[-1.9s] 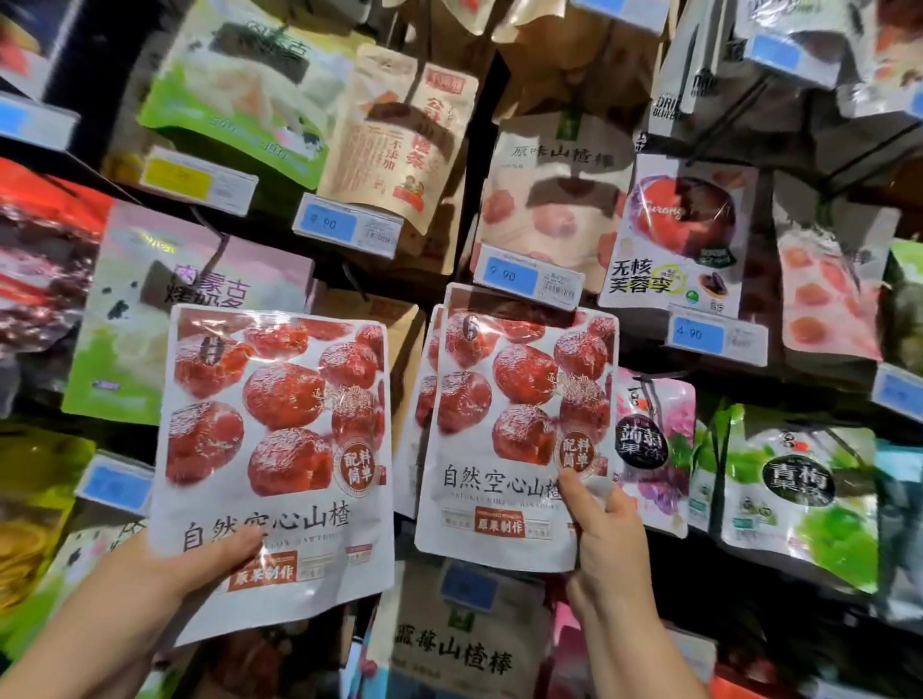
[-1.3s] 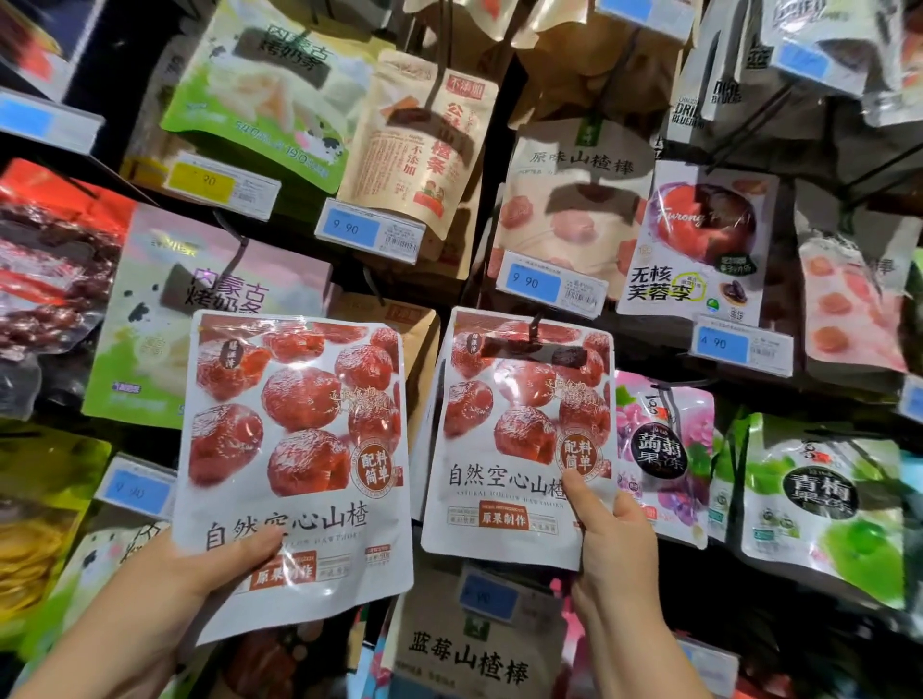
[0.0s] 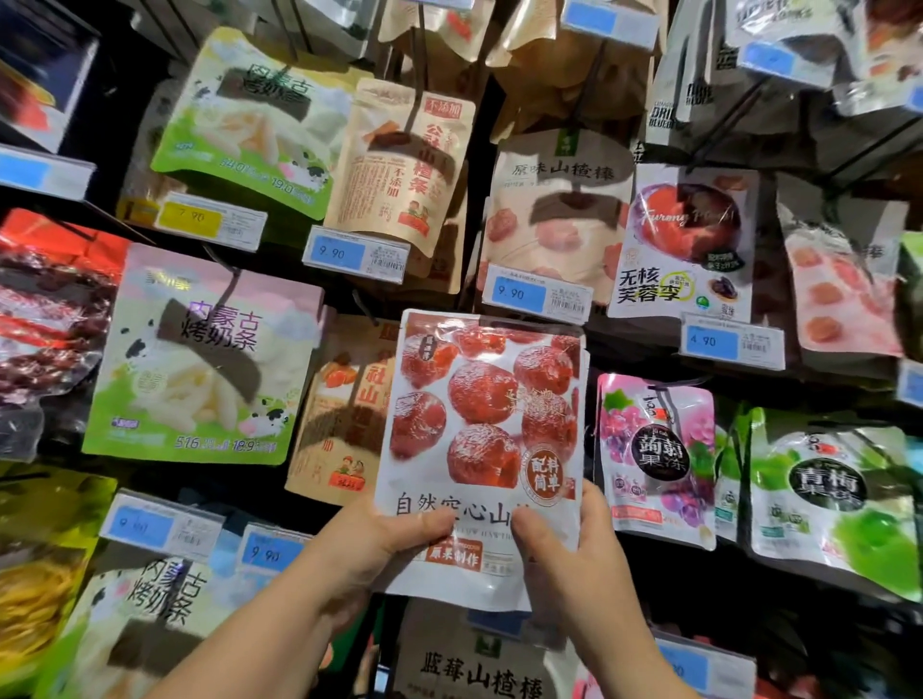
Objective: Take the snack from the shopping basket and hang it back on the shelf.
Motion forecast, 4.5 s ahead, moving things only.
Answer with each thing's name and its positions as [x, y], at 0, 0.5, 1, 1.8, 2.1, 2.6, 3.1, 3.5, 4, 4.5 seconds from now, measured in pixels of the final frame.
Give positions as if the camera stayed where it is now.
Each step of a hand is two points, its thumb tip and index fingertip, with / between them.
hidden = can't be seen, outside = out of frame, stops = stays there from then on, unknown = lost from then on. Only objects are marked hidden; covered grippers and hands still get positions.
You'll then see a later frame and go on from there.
white hawthorn snack pouch: [483, 454] [510, 449] [514, 450] [506, 442] [504, 439] [496, 438] [494, 439] hidden hidden hidden
left hand: [459, 531]/[455, 496] [480, 516]/[479, 489] [488, 504]/[489, 485] [494, 474]/[443, 406] [489, 468]/[439, 407] [479, 480]/[439, 435] [709, 637]/[682, 559] outside outside outside
right hand: [508, 516]/[537, 470] [539, 509]/[563, 466] [543, 494]/[580, 474] [520, 487]/[558, 434] [514, 490]/[553, 441] [536, 511]/[556, 460] [738, 639]/[730, 587] outside outside unknown

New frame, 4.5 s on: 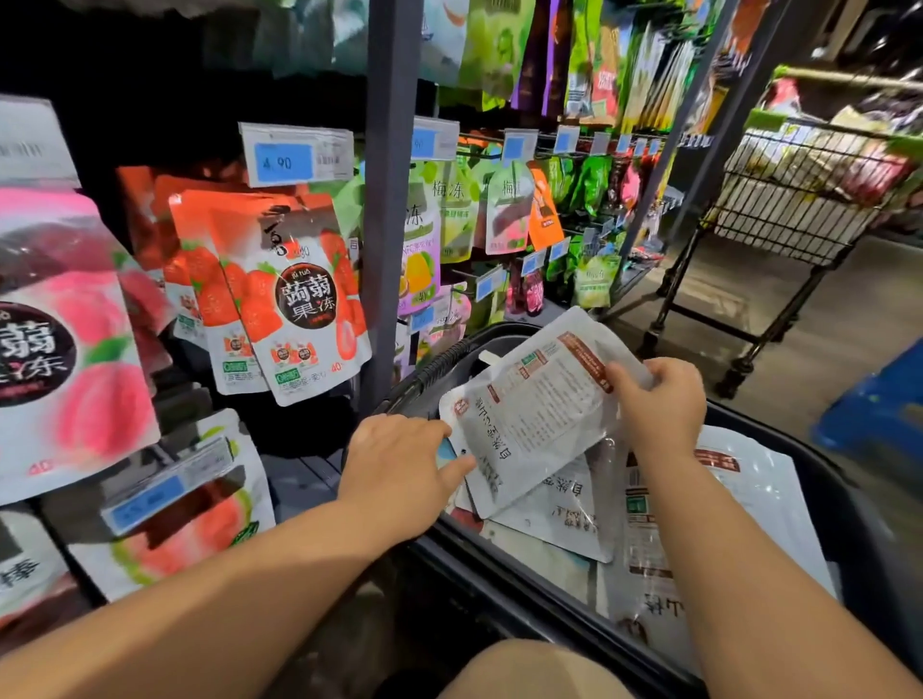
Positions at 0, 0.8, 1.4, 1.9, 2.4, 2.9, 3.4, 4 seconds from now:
white hawthorn snack pouch: [541, 411] [561, 393] [543, 386] [542, 316] [441, 326] [436, 336] [453, 341] [399, 320]
white hawthorn snack pouch: [565, 502] [565, 502] [565, 502] [565, 502] [567, 452] [542, 467] [532, 466] [555, 434]
left hand: [478, 453]/[449, 436] [461, 440]/[490, 402] [459, 353]/[465, 338] [541, 398]/[520, 374] [465, 388]/[445, 354] [453, 395]/[442, 360] [466, 403]/[456, 360] [427, 381]/[417, 343]
right hand: [614, 362]/[636, 380] [656, 357]/[665, 378] [597, 368]/[612, 389] [606, 341]/[595, 367] [615, 401]/[622, 393] [578, 438]/[593, 416] [572, 468]/[557, 433] [594, 395]/[612, 397]

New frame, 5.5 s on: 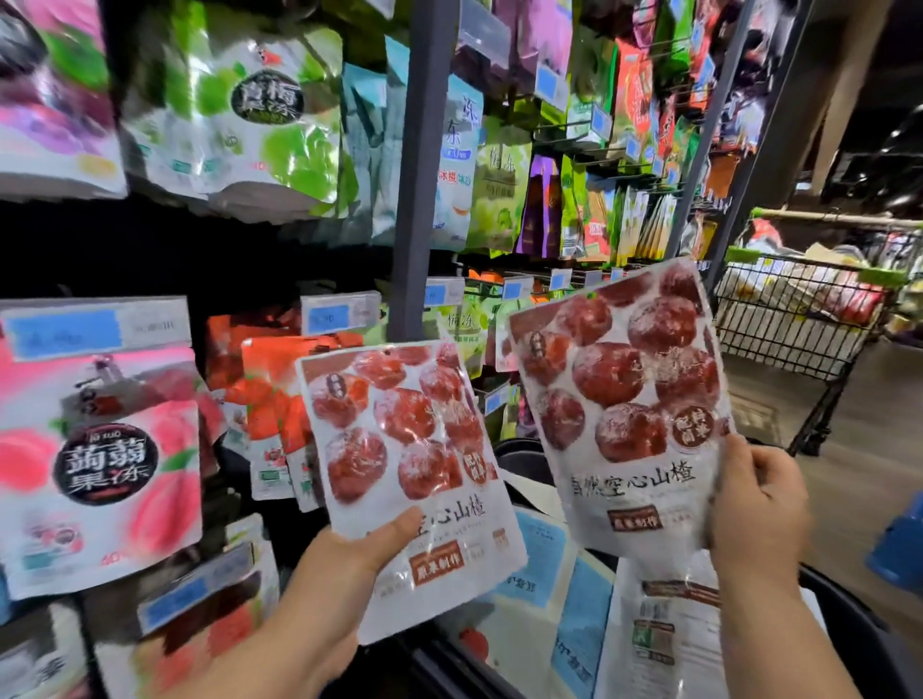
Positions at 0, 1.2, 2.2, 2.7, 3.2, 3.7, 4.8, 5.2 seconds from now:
white hawthorn snack pouch: [411, 483] outside hidden hidden hidden hidden hidden hidden
white hawthorn snack pouch: [623, 411] outside hidden hidden hidden outside hidden hidden
left hand: [423, 511]/[414, 491] outside unknown
right hand: [732, 434]/[716, 459] [41, 429]/[223, 326] outside outside outside outside unknown

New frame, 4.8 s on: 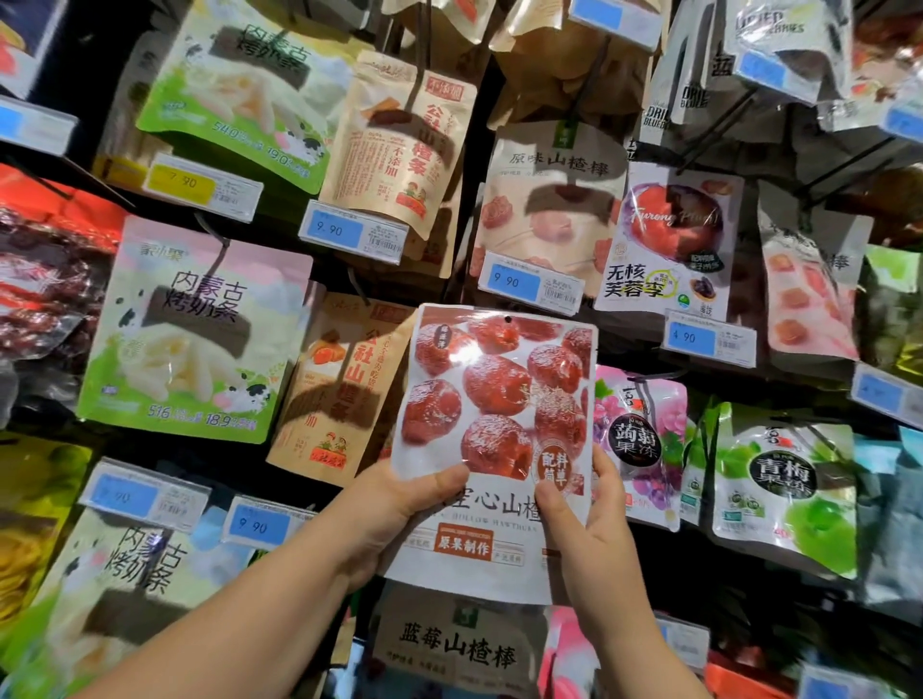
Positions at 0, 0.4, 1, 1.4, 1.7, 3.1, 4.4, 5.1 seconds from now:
white hawthorn snack pouch: [493, 450] [504, 438] [496, 432] [490, 425] [484, 422] [527, 444] hidden hidden
left hand: [471, 482]/[471, 472] [482, 457]/[486, 456] [475, 429]/[422, 380] [492, 433]/[454, 378] [481, 436]/[450, 382] outside/[764, 679] outside outside
right hand: [536, 484]/[578, 432] [546, 470]/[598, 415] [529, 449]/[560, 407] [514, 446]/[544, 407] [503, 448]/[534, 410] [793, 681]/[790, 650] outside outside

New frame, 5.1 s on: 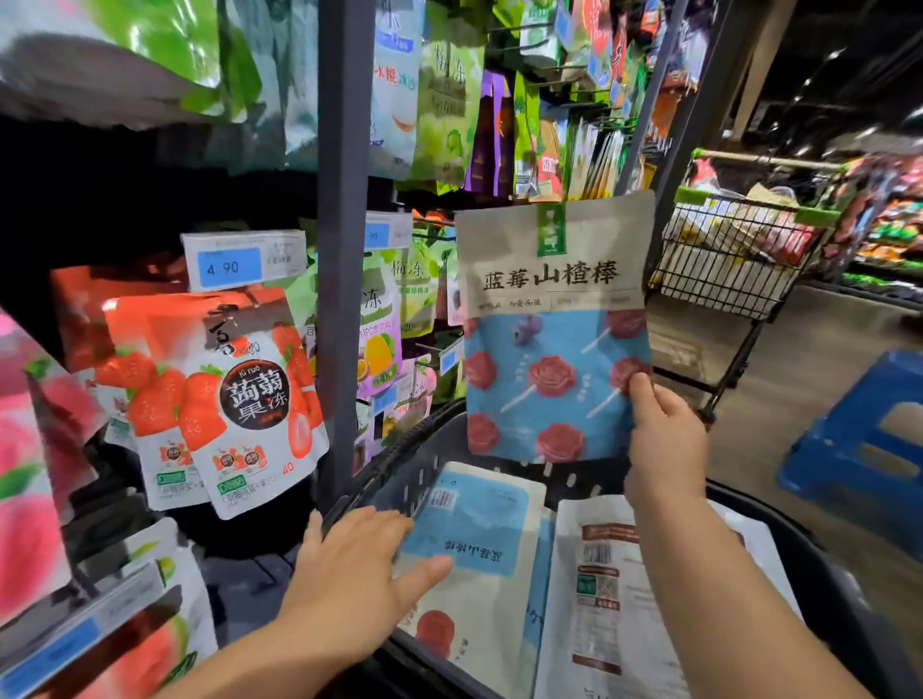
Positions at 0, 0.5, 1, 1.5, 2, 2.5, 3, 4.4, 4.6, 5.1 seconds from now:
blue and cream blueberry hawthorn pouch: [555, 331] [419, 415] [460, 473] [318, 488] [305, 491] [304, 494] [286, 485] [265, 487] [262, 495] [231, 497]
blue and cream blueberry hawthorn pouch: [469, 562] [469, 562] [469, 562] [490, 573] [485, 577] [486, 579] [482, 549] [474, 498] [473, 507] [488, 461]
left hand: [448, 558]/[424, 512] [442, 505]/[437, 456] [449, 577]/[449, 515] [320, 552]/[332, 511] [309, 560]/[321, 513] [308, 560]/[320, 516] [307, 558]/[300, 506] [286, 565]/[280, 500] [280, 572]/[277, 499] [242, 599]/[236, 530]
right hand: [633, 374]/[613, 387] [505, 413]/[494, 436] [549, 393]/[515, 418] [530, 503]/[522, 483] [530, 585]/[507, 540] [515, 598]/[504, 565] [500, 530]/[517, 531] [507, 469]/[518, 471] [493, 529]/[503, 494] [531, 475]/[529, 466]

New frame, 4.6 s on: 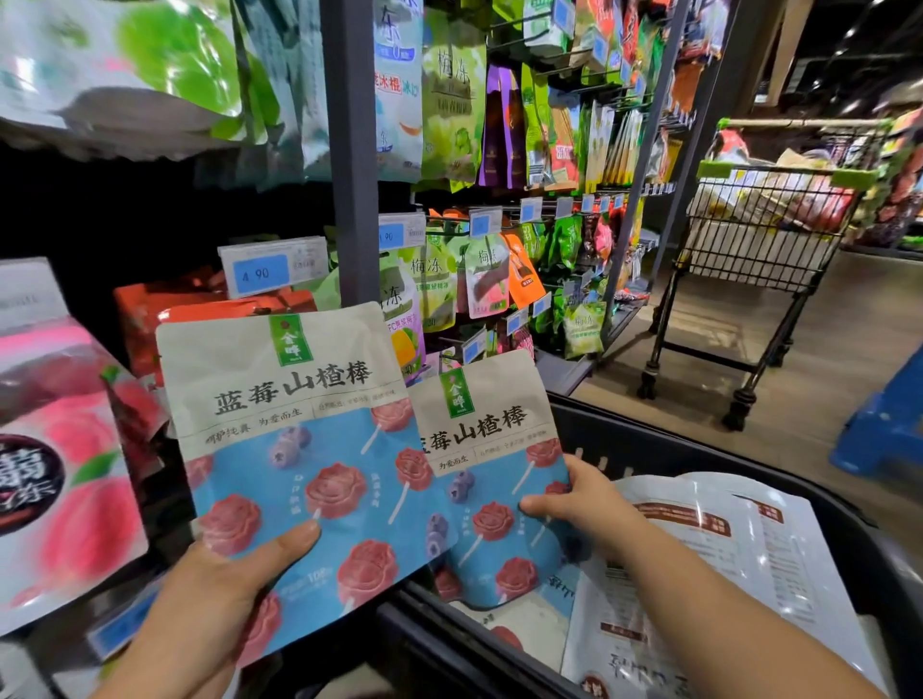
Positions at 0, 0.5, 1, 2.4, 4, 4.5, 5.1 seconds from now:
blue and cream blueberry hawthorn pouch: [300, 473] [274, 474] [107, 502] hidden hidden hidden hidden
blue and cream blueberry hawthorn pouch: [493, 483] [507, 439] [386, 434] outside hidden hidden outside
left hand: [319, 537]/[314, 478] [288, 561]/[280, 504] [168, 622]/[134, 565] unknown
right hand: [517, 506]/[526, 474] [551, 454]/[549, 447] [442, 452]/[446, 426] outside unknown

